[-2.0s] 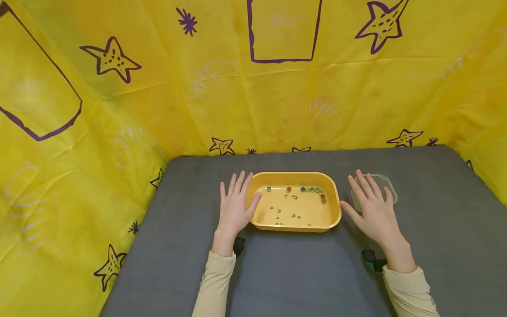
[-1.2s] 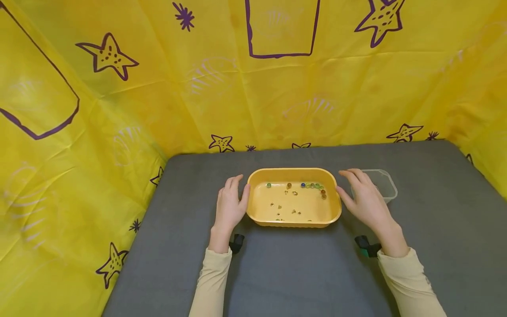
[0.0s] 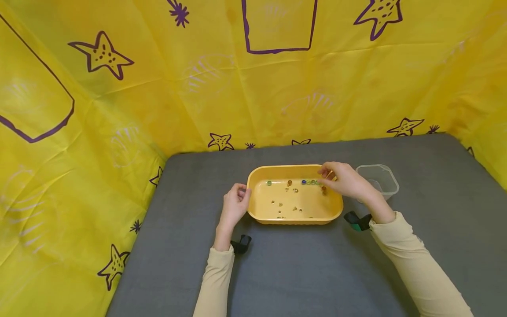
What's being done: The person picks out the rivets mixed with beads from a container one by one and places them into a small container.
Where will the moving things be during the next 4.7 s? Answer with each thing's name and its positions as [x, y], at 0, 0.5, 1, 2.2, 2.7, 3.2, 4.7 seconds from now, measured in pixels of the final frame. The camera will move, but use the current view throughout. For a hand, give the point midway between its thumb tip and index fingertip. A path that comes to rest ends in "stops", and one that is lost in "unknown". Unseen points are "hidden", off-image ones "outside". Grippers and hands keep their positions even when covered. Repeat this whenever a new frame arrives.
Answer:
right hand: [317, 180] [312, 187] [311, 187] [299, 187] [296, 195] [294, 201] [292, 209]

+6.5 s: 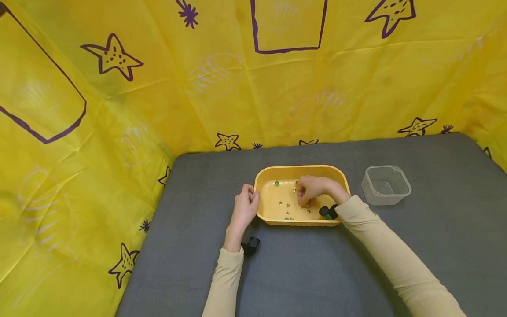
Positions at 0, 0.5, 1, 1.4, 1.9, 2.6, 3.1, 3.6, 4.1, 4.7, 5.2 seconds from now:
right hand: [301, 206] [301, 203] [302, 197] [303, 192] [308, 186] [323, 182] [331, 181] [340, 180] [348, 180] [358, 179] [362, 180]

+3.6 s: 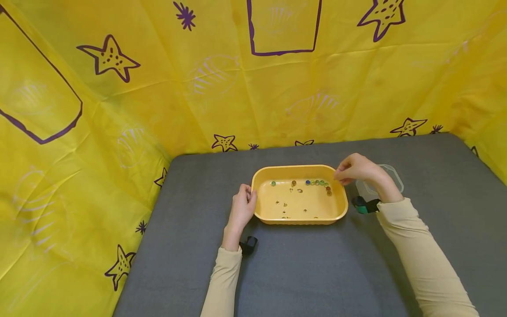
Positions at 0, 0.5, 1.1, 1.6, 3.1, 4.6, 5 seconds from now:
right hand: [335, 179] [342, 179] [352, 178] [356, 179] [371, 180] [377, 181] [377, 180]

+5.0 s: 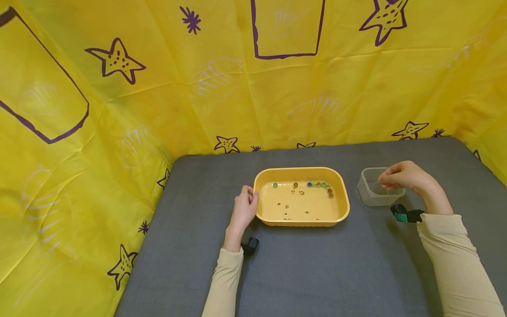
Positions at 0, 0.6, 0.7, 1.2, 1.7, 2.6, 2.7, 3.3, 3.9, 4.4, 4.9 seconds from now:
right hand: [379, 183] [379, 183] [379, 183] [377, 181] [372, 179] [355, 176] [353, 176] [342, 178] [333, 181] [328, 182] [322, 185]

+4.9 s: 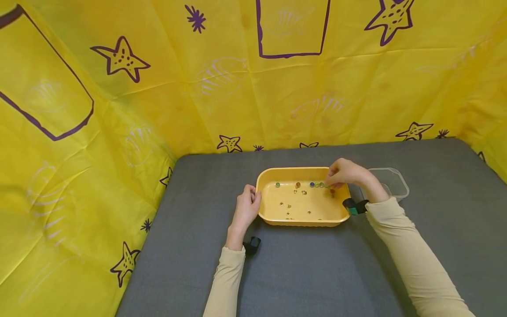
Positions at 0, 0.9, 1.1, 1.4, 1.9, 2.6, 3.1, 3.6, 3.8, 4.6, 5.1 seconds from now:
right hand: [325, 185] [316, 192] [314, 193] [311, 196] [309, 199] [307, 205] [306, 208] [307, 210] stops

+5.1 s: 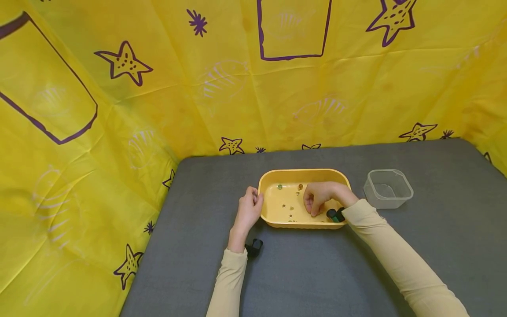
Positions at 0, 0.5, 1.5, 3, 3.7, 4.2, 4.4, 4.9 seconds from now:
right hand: [310, 215] [311, 215] [310, 212] [313, 197] [316, 192] [322, 190] [324, 190] [329, 188]

